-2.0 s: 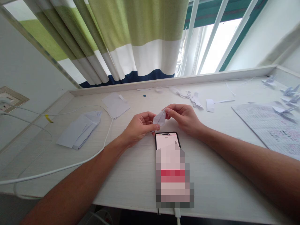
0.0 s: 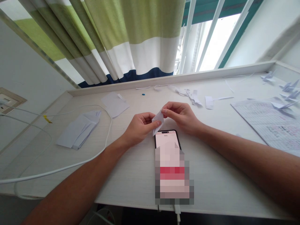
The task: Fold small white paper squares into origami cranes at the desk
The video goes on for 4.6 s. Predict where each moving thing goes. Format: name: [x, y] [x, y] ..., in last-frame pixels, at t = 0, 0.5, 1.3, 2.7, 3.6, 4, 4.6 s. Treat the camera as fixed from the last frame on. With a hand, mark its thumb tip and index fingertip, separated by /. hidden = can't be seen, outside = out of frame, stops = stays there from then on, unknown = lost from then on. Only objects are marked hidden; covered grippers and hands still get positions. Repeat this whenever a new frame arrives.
partly folded white origami paper: [158, 120] [158, 122] [159, 120] [160, 112] [163, 110] [162, 109] [164, 111]
left hand: [166, 122]/[161, 121] [167, 123]/[161, 123] [166, 122]/[162, 123] [165, 119]/[158, 118] [163, 116]/[161, 123] [164, 117]/[161, 123] [165, 119]/[160, 126]
right hand: [161, 110]/[163, 115] [159, 112]/[161, 118] [161, 107]/[166, 119] [157, 113]/[160, 115] [160, 108]/[167, 112] [162, 106]/[164, 111] [160, 108]/[162, 122]

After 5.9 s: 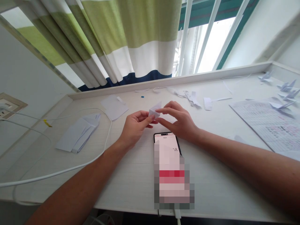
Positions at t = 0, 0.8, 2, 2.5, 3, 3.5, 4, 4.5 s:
left hand: [157, 113]/[156, 115] [155, 113]/[156, 116] [160, 119]/[156, 115] [162, 121]/[156, 122] [162, 119]/[155, 121] [160, 118]/[155, 120] [160, 116]/[155, 118] [158, 117]/[156, 115]
right hand: [157, 117]/[156, 112] [158, 117]/[160, 118] [157, 115]/[161, 112] [157, 115]/[161, 113] [158, 114]/[161, 112] [157, 115]/[161, 114] [155, 118]/[158, 118] [157, 117]/[164, 115]

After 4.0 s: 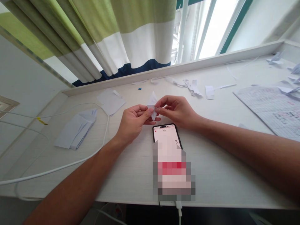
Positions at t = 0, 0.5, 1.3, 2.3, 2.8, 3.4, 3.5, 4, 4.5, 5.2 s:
left hand: [158, 107]/[153, 110] [156, 108]/[154, 107] [159, 110]/[153, 112] [162, 116]/[153, 112] [162, 117]/[154, 112] [160, 112]/[159, 108] [161, 112]/[161, 109] [160, 104]/[159, 109] [163, 106]/[154, 116] [163, 107]/[159, 111]
right hand: [153, 110]/[156, 110] [155, 108]/[162, 106] [154, 112]/[156, 109] [155, 112]/[157, 109] [154, 111]/[158, 105] [155, 104]/[163, 102] [154, 103]/[164, 102] [155, 102]/[165, 100] [155, 104]/[164, 101] [157, 110]/[164, 97]

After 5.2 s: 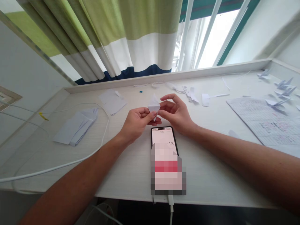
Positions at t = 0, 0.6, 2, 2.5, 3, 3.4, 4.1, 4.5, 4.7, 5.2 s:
partly folded white origami paper: [154, 107] [153, 107] [154, 110] [156, 112] [155, 110] [155, 109] [154, 111] [154, 113] [155, 113] [153, 108]
left hand: [163, 110]/[158, 114] [162, 109]/[155, 116] [156, 109]/[155, 114] [159, 107]/[158, 115] [157, 106]/[157, 113] [158, 107]/[157, 112] [156, 108]/[154, 112] [156, 109]/[154, 115] [158, 108]/[155, 115] [155, 106]/[152, 109]
right hand: [157, 112]/[163, 101] [156, 112]/[155, 106] [156, 109]/[153, 105] [154, 108]/[159, 108] [156, 110]/[154, 111] [160, 110]/[163, 108] [154, 112]/[161, 105] [153, 114]/[162, 106] [153, 113]/[163, 105] [157, 102]/[158, 110]

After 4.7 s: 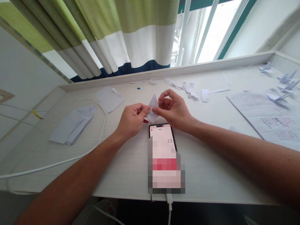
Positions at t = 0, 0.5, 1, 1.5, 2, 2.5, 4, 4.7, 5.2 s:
left hand: [155, 104]/[152, 112] [152, 102]/[149, 106] [144, 97]/[152, 103] [151, 100]/[150, 107] [151, 100]/[150, 107] [154, 104]/[153, 108] [155, 108]/[153, 106] [153, 103]/[152, 109] [148, 101]/[150, 109]
right hand: [150, 109]/[160, 101] [154, 97]/[155, 106] [156, 100]/[156, 107] [153, 101]/[155, 109] [159, 95]/[156, 106] [152, 104]/[156, 109] [155, 110]/[152, 103] [156, 105]/[155, 102] [154, 117]/[147, 119]

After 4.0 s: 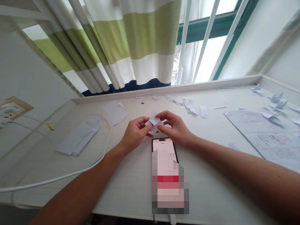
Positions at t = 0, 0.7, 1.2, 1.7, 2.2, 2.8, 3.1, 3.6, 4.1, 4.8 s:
left hand: [157, 123]/[156, 121] [156, 119]/[155, 123] [152, 117]/[153, 124] [155, 124]/[156, 121] [156, 127]/[154, 117] [161, 129]/[152, 117] [159, 126]/[148, 118] [157, 127]/[153, 113] [156, 124]/[153, 120] [157, 124]/[154, 118]
right hand: [157, 125]/[155, 118] [158, 121]/[158, 118] [156, 131]/[150, 133] [157, 124]/[158, 125] [155, 124]/[157, 126] [155, 128]/[155, 129] [155, 126]/[155, 122] [159, 125]/[157, 123] [158, 123]/[159, 118] [155, 124]/[158, 120]

